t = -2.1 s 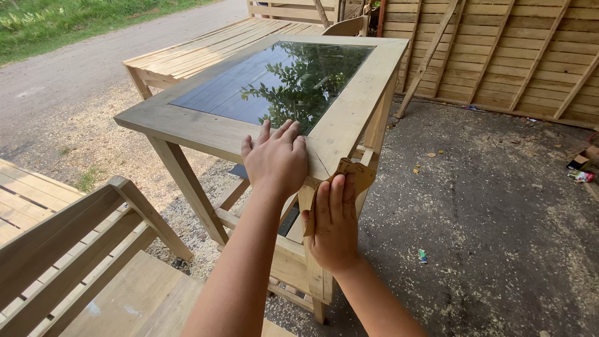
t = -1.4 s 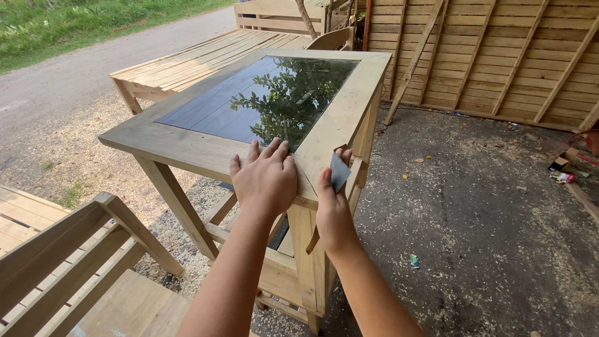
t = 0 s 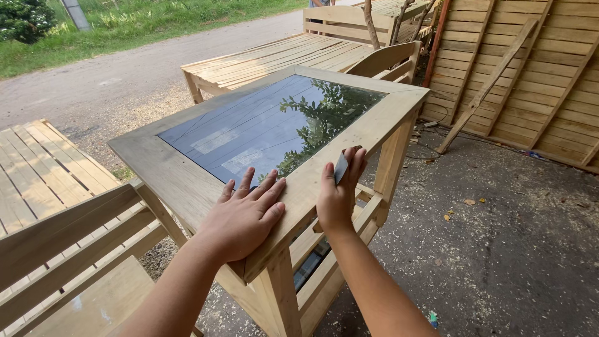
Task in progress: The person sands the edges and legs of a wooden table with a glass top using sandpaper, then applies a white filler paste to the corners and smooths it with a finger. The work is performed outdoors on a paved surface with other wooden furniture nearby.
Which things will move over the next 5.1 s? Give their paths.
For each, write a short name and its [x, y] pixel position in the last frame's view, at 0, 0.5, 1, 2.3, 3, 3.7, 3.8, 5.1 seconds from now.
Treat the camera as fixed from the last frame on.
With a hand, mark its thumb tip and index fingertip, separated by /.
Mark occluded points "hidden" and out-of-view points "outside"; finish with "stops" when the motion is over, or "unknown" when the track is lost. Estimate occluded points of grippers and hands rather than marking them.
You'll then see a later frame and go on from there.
tan-backed sandpaper sheet: [343, 170] [352, 186] [332, 197] [360, 143] [372, 138] [362, 146] [333, 171] [341, 167]
left hand: [280, 205]/[281, 179] [255, 188]/[244, 160] [270, 192]/[262, 163] [309, 191]/[302, 167] [308, 174]/[305, 165] [307, 170]/[305, 161] [306, 169]/[305, 167] [323, 181]/[321, 161]
right hand: [331, 164]/[352, 149] [312, 181]/[322, 158] [303, 199]/[322, 170] [350, 138]/[370, 125] [364, 126]/[382, 121] [352, 137]/[374, 129] [319, 177]/[343, 157] [330, 166]/[353, 153]

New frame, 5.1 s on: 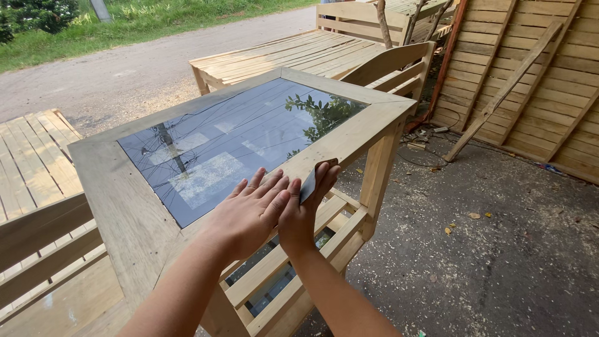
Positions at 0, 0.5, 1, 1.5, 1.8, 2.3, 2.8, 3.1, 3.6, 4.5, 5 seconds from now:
tan-backed sandpaper sheet: [314, 182] [323, 172] [357, 144] [373, 135] [367, 139] [358, 145] [332, 158] [326, 170] [371, 134] [403, 113] [400, 116]
left hand: [283, 200]/[290, 176] [308, 178]/[301, 160] [317, 179]/[298, 156] [318, 176]/[293, 155] [303, 172]/[286, 156] [277, 192]/[254, 171] [217, 212]/[180, 191] [251, 210]/[224, 185] [306, 177]/[286, 158] [329, 163]/[307, 148] [338, 172]/[310, 146]
right hand: [299, 181]/[329, 166] [307, 178]/[331, 153] [327, 152]/[338, 122] [330, 141]/[320, 123] [327, 144]/[317, 130] [313, 150]/[320, 127] [292, 170]/[301, 141] [291, 185]/[290, 161] [343, 146]/[333, 129] [379, 139]/[367, 106] [377, 139]/[371, 104]

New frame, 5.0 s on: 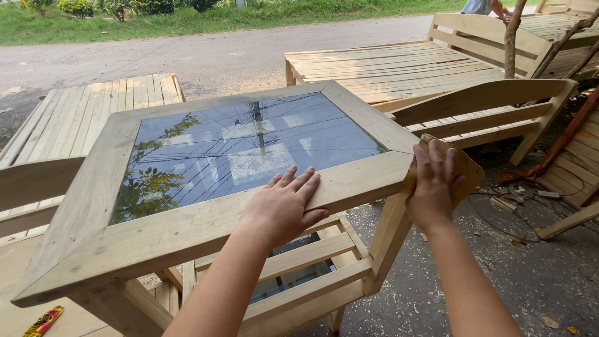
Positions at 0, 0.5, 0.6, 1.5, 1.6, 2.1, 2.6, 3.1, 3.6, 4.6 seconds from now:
tan-backed sandpaper sheet: [447, 170] [426, 180] [402, 184] [269, 215] [243, 223] [83, 271] [149, 210] [159, 196] [166, 173] [209, 239]
left hand: [329, 213]/[316, 174] [306, 217]/[302, 184] [295, 219]/[290, 187] [107, 259]/[106, 220] [92, 260]/[94, 228] [53, 312]/[59, 247] [51, 260]/[54, 224] [95, 230]/[99, 203] [80, 239]/[85, 216] [96, 237]/[116, 215]
right hand: [411, 187]/[413, 145] [397, 196]/[403, 145] [376, 198]/[375, 153] [249, 235]/[221, 192] [224, 235]/[198, 193] [54, 312]/outside [140, 232]/[125, 208] [114, 227]/[123, 195] [117, 196]/[129, 171] [188, 261]/[181, 221]

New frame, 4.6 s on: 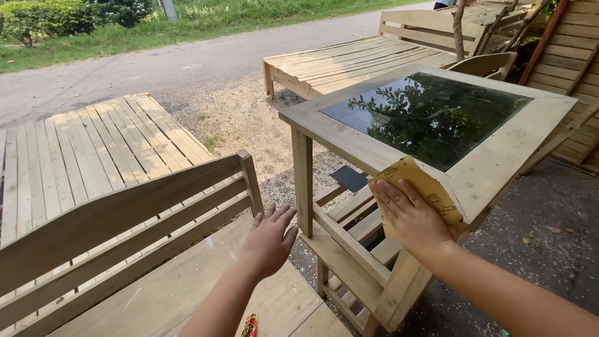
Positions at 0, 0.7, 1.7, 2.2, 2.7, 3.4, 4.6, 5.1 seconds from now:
tan-backed sandpaper sheet: [416, 197] [434, 219] [377, 163] [363, 156] [394, 176] [379, 173] [380, 172] [367, 159]
left hand: [296, 227]/[293, 207] [317, 233]/[317, 218] [303, 194]/[305, 173] [305, 179]/[304, 151] [306, 176]/[304, 148] [305, 174]/[305, 145] [297, 176]/[298, 148] [291, 177]/[290, 152]
right hand: [394, 222]/[373, 192] [410, 235]/[401, 208] [362, 166]/[347, 145] [341, 153]/[325, 133] [371, 168]/[356, 145] [359, 163]/[340, 144] [383, 177]/[356, 150] [357, 162]/[342, 138]

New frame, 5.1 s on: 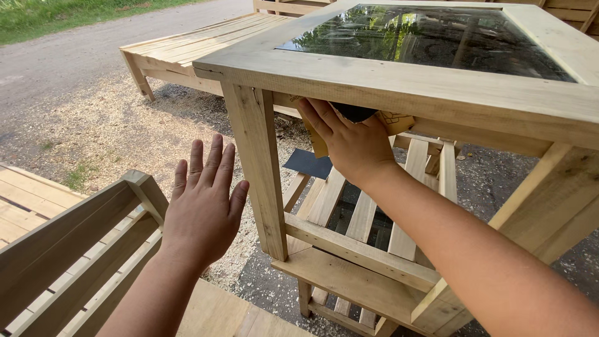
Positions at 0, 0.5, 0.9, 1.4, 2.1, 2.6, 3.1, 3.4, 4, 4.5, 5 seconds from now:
tan-backed sandpaper sheet: [351, 124] [434, 138] [330, 121] [311, 191] [284, 256] [283, 254] [279, 250] [271, 217] [278, 224] [274, 217] [275, 222]
left hand: [244, 185]/[227, 145] [232, 196]/[218, 155] [250, 200]/[234, 161] [247, 252]/[228, 219] [246, 293]/[227, 268] [246, 296]/[229, 271] [249, 294]/[231, 270] [249, 294]/[230, 270] [250, 296]/[233, 274] stops
right hand: [335, 133]/[305, 102] [419, 148]/[381, 119] [302, 132]/[277, 106] [307, 209]/[275, 189] [282, 255]/[258, 241] [282, 259]/[260, 240] [283, 258]/[260, 245] [268, 228]/[254, 206] [279, 240]/[262, 220] [273, 231]/[258, 211] [279, 231]/[261, 214]

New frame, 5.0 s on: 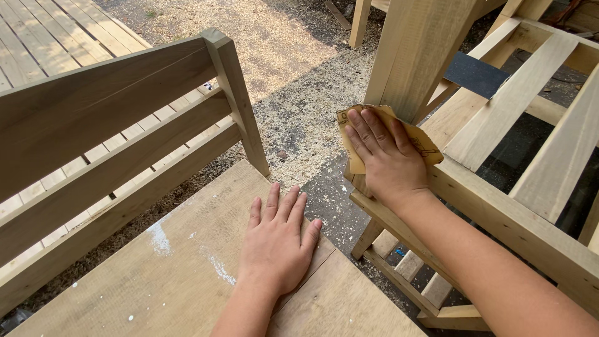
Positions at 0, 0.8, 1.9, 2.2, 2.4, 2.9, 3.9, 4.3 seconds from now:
tan-backed sandpaper sheet: [387, 139] [372, 185] [328, 249] [307, 291] [304, 291] [310, 316] stops
yellow and red plastic packet: hidden hidden outside outside outside outside [365, 305] [530, 254]
left hand: [316, 221]/[301, 190] [316, 222]/[300, 190] [282, 268]/[271, 235] [258, 302]/[244, 265] outside/[268, 292] outside [342, 241]/[307, 188] [597, 108]/[445, 39]
right hand: [369, 159]/[353, 129] [362, 199]/[342, 172] [306, 265]/[292, 229] [274, 322]/[260, 272] [279, 336]/[270, 281] [312, 328]/[306, 281] [376, 297]/[308, 270] unknown

